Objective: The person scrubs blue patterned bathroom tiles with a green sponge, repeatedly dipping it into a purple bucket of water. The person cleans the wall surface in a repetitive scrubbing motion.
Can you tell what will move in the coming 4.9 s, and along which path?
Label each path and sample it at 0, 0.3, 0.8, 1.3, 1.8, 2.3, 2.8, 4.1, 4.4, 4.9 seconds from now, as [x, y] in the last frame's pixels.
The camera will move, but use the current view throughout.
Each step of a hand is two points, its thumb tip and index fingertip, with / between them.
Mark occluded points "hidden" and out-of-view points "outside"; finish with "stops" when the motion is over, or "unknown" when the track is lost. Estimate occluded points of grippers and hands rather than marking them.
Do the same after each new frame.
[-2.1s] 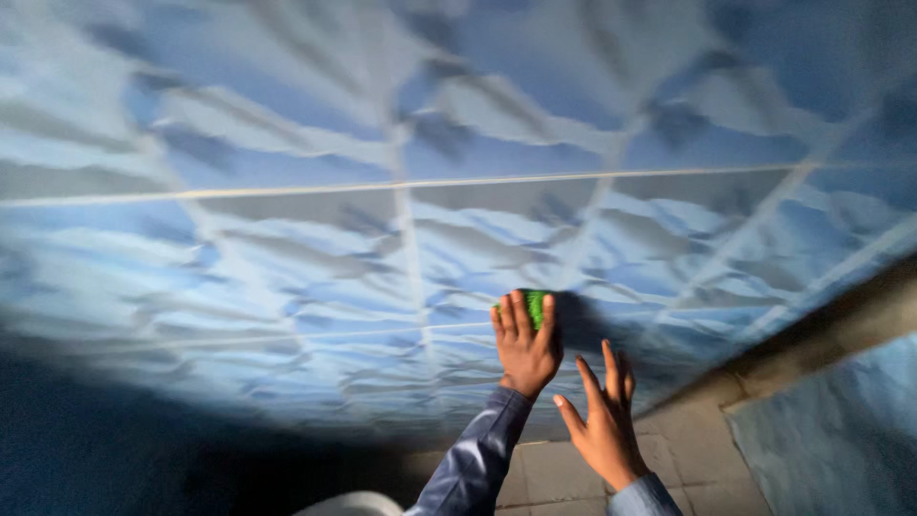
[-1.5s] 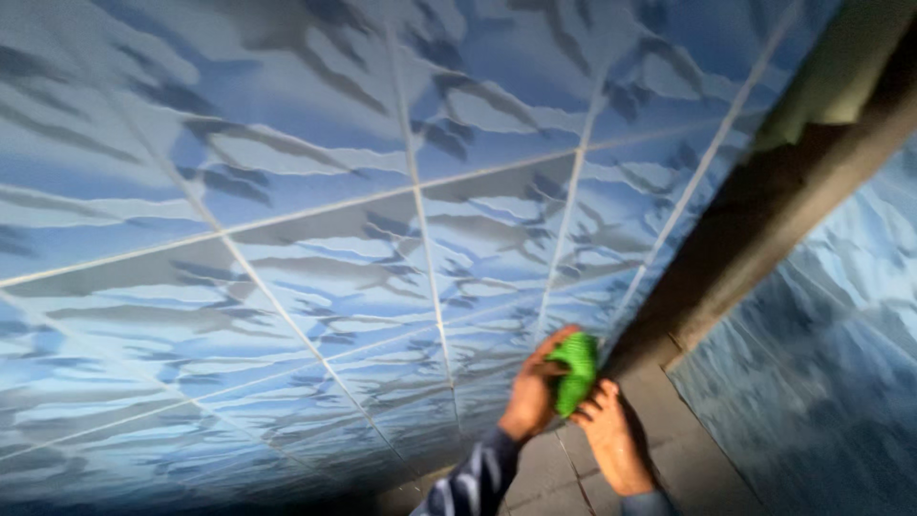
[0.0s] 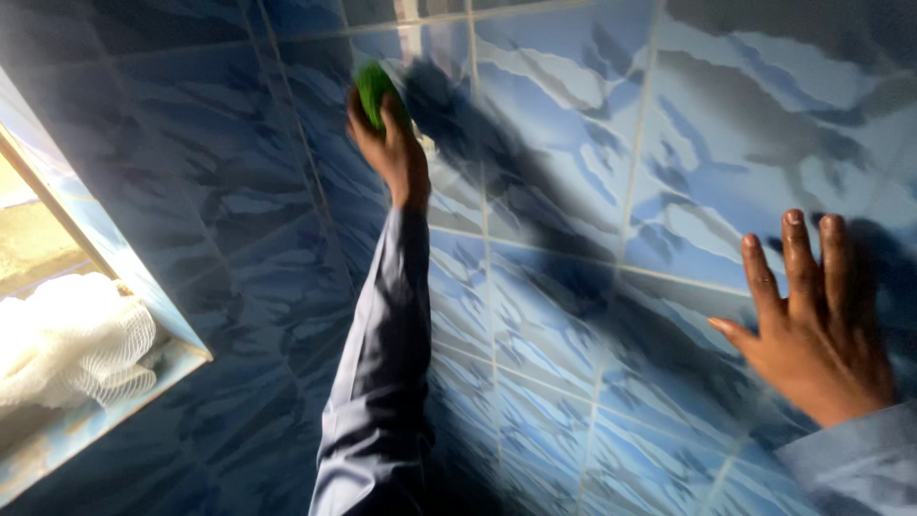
green mesh sponge: [377, 96] [362, 21] [683, 4] outside outside outside [607, 54] outside outside outside
left hand: [385, 97]/[359, 81] [382, 42]/[347, 14] [750, 38]/outside outside outside outside [618, 103]/[623, 41] outside outside outside
right hand: [705, 323]/[749, 238] [713, 346]/[748, 257] [781, 342]/[770, 264] outside outside outside [708, 321]/[740, 245] outside outside outside

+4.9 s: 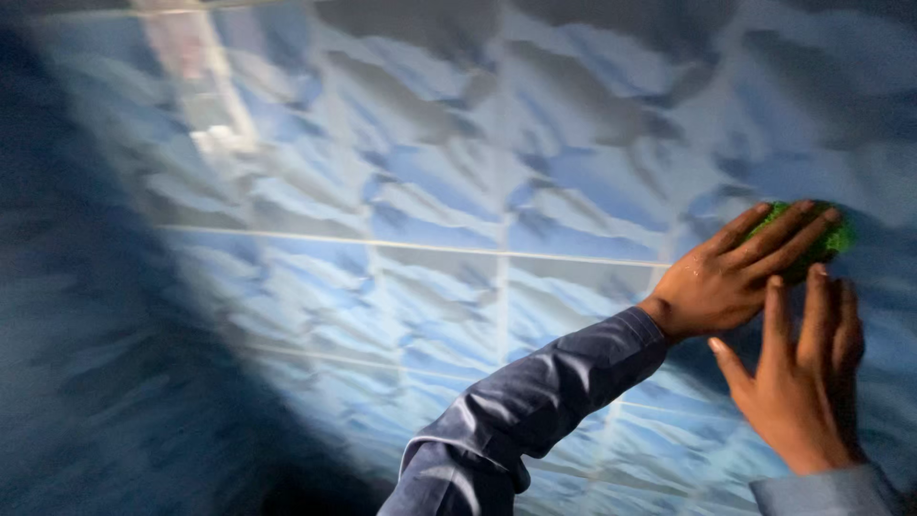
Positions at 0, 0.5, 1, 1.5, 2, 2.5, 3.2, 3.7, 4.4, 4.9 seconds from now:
green mesh sponge: [802, 235] [441, 198] [135, 177] [208, 251] [483, 251] [829, 294] [496, 289] [229, 256] [366, 317] [636, 320]
left hand: [793, 281]/[839, 239] [449, 242]/[460, 201] [181, 205]/[137, 163] [239, 253]/[200, 237] [525, 277]/[495, 237] [839, 350]/[864, 308] [498, 322]/[514, 292] [265, 275]/[234, 243] [407, 322]/[359, 305] [677, 351]/[663, 315]
right hand: [712, 342]/[777, 277] [493, 341]/[495, 279] [443, 342]/[441, 283] [440, 345]/[439, 287] [555, 361]/[562, 310] [809, 408]/[844, 372] [538, 372]/[561, 325] [439, 370]/[457, 321] [469, 424]/[492, 362] [645, 424]/[696, 376]

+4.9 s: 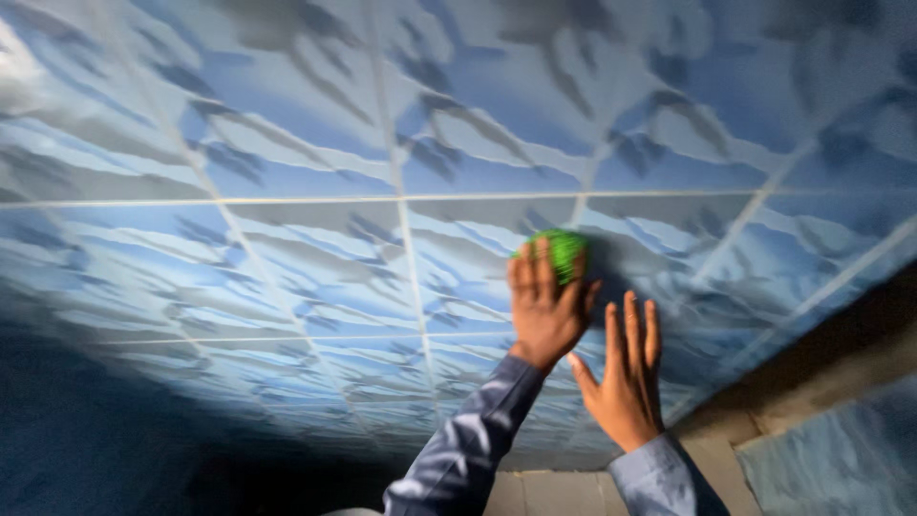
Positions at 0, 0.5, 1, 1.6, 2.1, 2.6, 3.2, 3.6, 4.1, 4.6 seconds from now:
green mesh sponge: [555, 257] [654, 310] [383, 310] [76, 356] [280, 366] [512, 340] [699, 392] [637, 420] [507, 421] [223, 366]
left hand: [596, 282]/[581, 248] [648, 341]/[660, 307] [394, 339]/[397, 308] [128, 367]/[71, 341] [318, 356]/[263, 355] [552, 360]/[529, 330] [675, 416]/[703, 376] [616, 403]/[640, 380] [477, 398]/[500, 370] [169, 353]/[208, 340]
right hand: [572, 359]/[616, 307] [638, 379]/[687, 338] [455, 372]/[476, 318] [395, 369]/[420, 317] [419, 396]/[444, 341] [567, 452]/[603, 403] [701, 463]/[698, 440] [659, 416]/[648, 407] [529, 389]/[521, 380] [405, 360]/[414, 317]

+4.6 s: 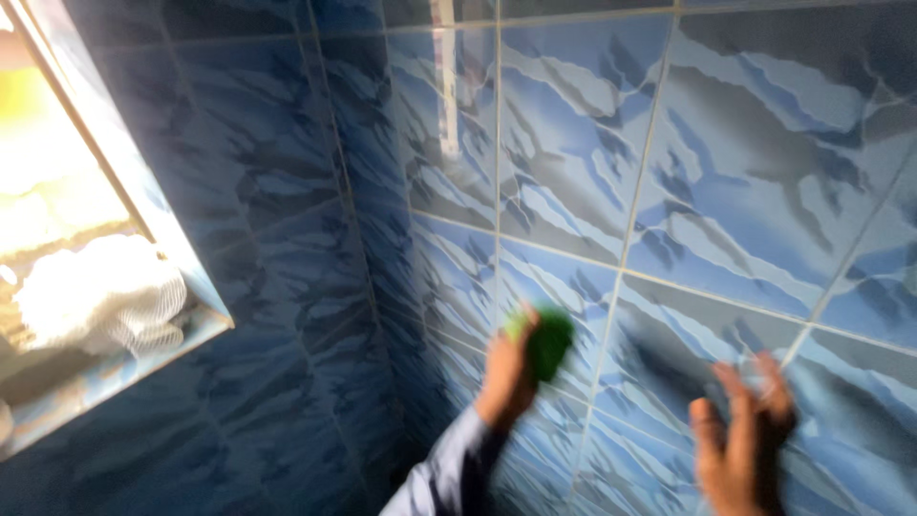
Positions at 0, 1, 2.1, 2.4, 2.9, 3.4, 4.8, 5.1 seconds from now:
green mesh sponge: [543, 343] [541, 20] outside outside [621, 41] [366, 50] outside outside
left hand: [523, 316]/[539, 322] [584, 28]/outside outside outside [635, 84]/[631, 10] [381, 59]/[365, 29] outside outside
right hand: [696, 407]/[721, 373] [721, 330]/[800, 260] outside outside [694, 320]/[778, 244] [671, 331]/[768, 261] outside outside

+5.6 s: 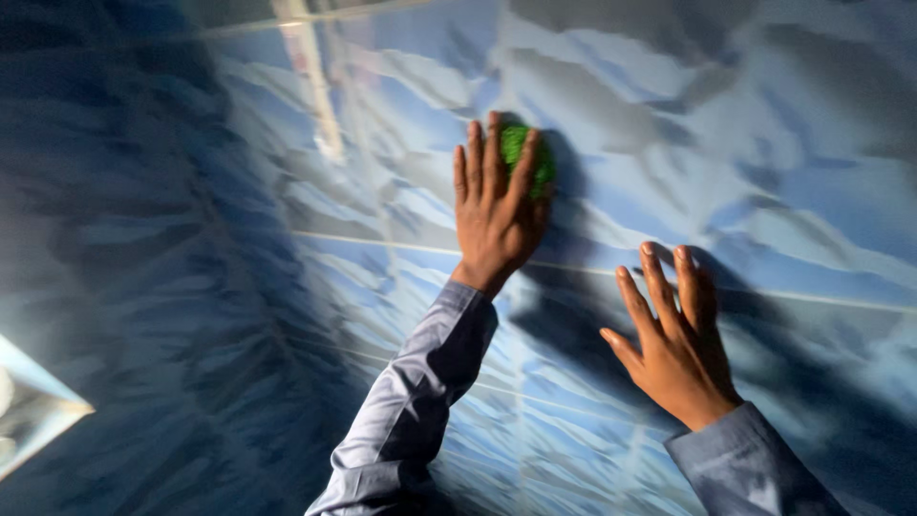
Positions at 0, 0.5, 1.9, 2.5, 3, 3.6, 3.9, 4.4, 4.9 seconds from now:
green mesh sponge: [520, 159] [255, 169] outside [739, 308] [405, 252] [384, 297] [522, 309] [869, 342] outside
left hand: [545, 191]/[535, 134] [279, 177]/[245, 148] outside [728, 338]/[767, 298] [427, 271]/[391, 234] [410, 296]/[364, 284] [551, 323]/[509, 290] [883, 380]/[900, 327] outside
right hand: [603, 335]/[621, 271] [592, 338]/[598, 276] outside [755, 400]/[807, 342] [580, 378]/[605, 319] [569, 388]/[594, 328] [605, 443]/[629, 372] [826, 484]/[897, 431] outside

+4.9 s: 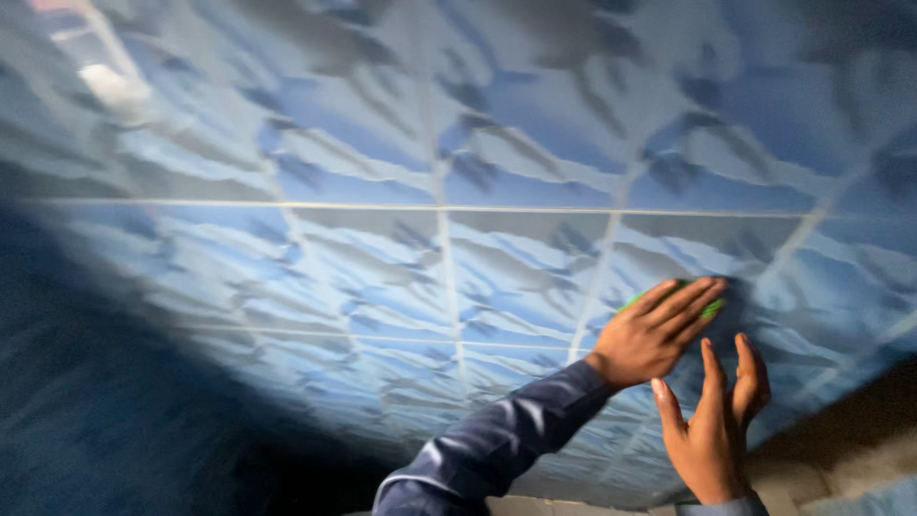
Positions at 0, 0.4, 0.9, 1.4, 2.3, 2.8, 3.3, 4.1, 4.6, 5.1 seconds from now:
green mesh sponge: [676, 302] [421, 289] [148, 285] [186, 335] [653, 332] [648, 489] [585, 410] [410, 437] outside outside
left hand: [686, 334]/[718, 298] [430, 313]/[434, 278] [182, 291]/[131, 268] [207, 329]/[165, 329] [650, 357]/[678, 327] [638, 464]/[662, 446] [571, 430]/[567, 393] [387, 409]/[402, 387] outside outside
right hand: [655, 386]/[707, 345] [485, 372]/[512, 322] [396, 370]/[414, 314] [398, 379]/[415, 319] [602, 457]/[631, 409] outside/[672, 504] [588, 422]/[600, 420] [425, 426]/[420, 418] [361, 264]/[364, 199] [327, 163]/[341, 34]

